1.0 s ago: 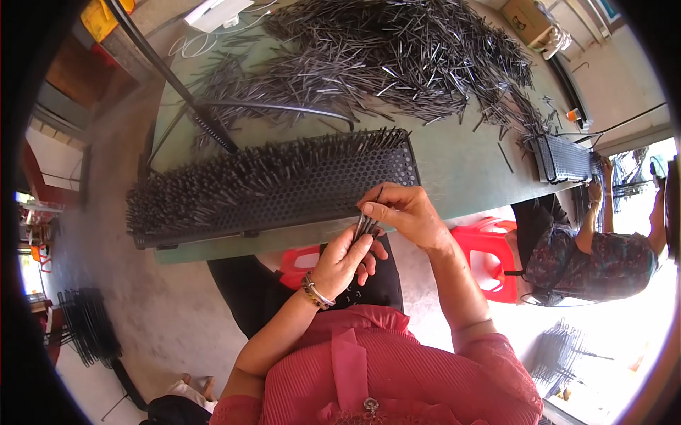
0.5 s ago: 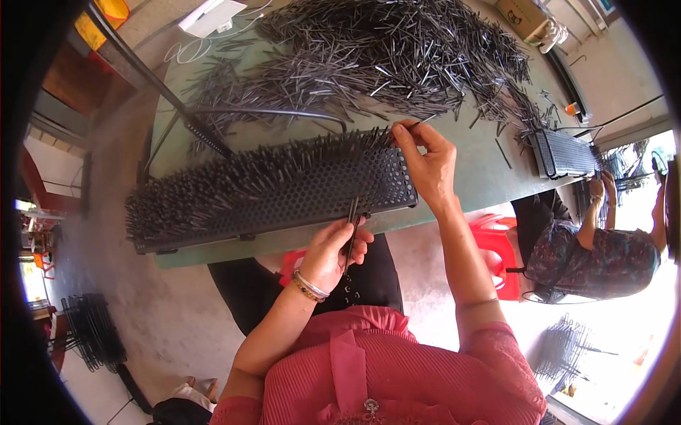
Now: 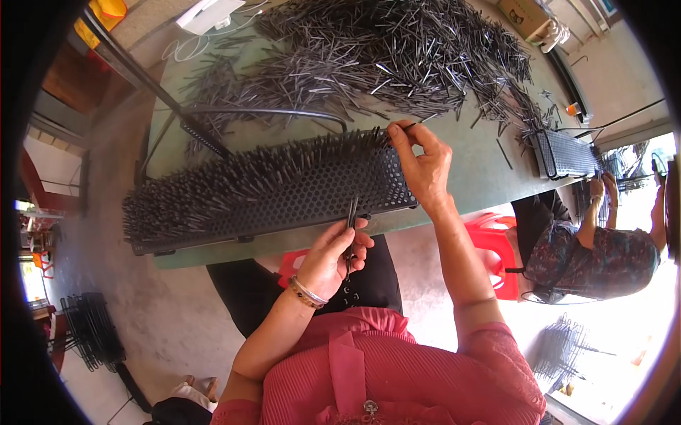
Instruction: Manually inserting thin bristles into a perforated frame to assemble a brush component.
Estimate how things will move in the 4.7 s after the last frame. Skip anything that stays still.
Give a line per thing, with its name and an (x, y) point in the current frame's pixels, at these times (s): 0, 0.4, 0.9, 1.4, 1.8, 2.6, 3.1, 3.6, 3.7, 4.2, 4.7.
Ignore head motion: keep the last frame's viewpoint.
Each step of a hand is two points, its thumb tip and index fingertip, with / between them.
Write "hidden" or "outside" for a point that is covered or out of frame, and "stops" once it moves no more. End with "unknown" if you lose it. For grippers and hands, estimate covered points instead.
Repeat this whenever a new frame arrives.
thin black bristle: (408, 126) (380, 133) hidden hidden hidden hidden hidden hidden hidden hidden hidden
thin black bristle: hidden hidden hidden hidden (362, 209) (391, 129) (391, 130) (388, 132) hidden hidden hidden
left hand: (348, 232)/(363, 226) (346, 226)/(361, 223) (348, 227)/(365, 225) (343, 228)/(360, 229) (361, 240)/(372, 241) (365, 237)/(380, 229) (361, 237)/(377, 232) stops
right hand: (395, 131)/(398, 129) (383, 140)/(387, 134) (377, 142)/(379, 133) (375, 141)/(380, 134) (367, 209)/(367, 209) (393, 135)/(396, 123) (394, 138)/(396, 127) (391, 139)/(392, 125) (391, 141)/(391, 124) (392, 143)/(390, 130) (389, 144)/(385, 131)

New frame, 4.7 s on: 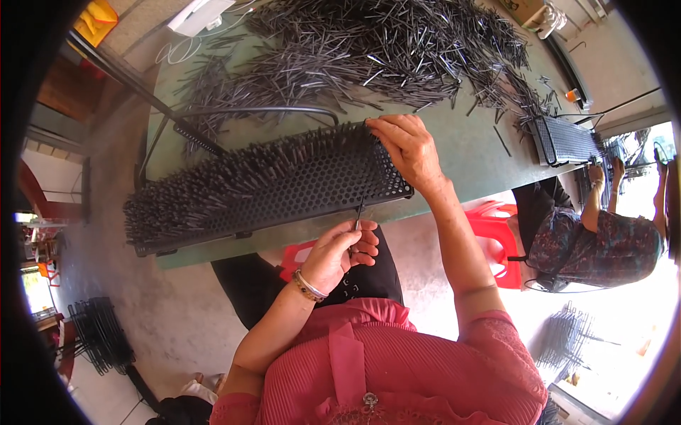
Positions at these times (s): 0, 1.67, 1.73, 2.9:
small bunch of black bristles: (358, 223) (351, 227) (353, 226) (426, 158)
left hand: (357, 232)/(374, 227) (352, 236)/(368, 230) (353, 236)/(369, 231) (220, 257)/(212, 245)
right hand: (380, 134)/(376, 122) (386, 133)/(381, 117) (386, 134)/(381, 117) (441, 152)/(444, 139)

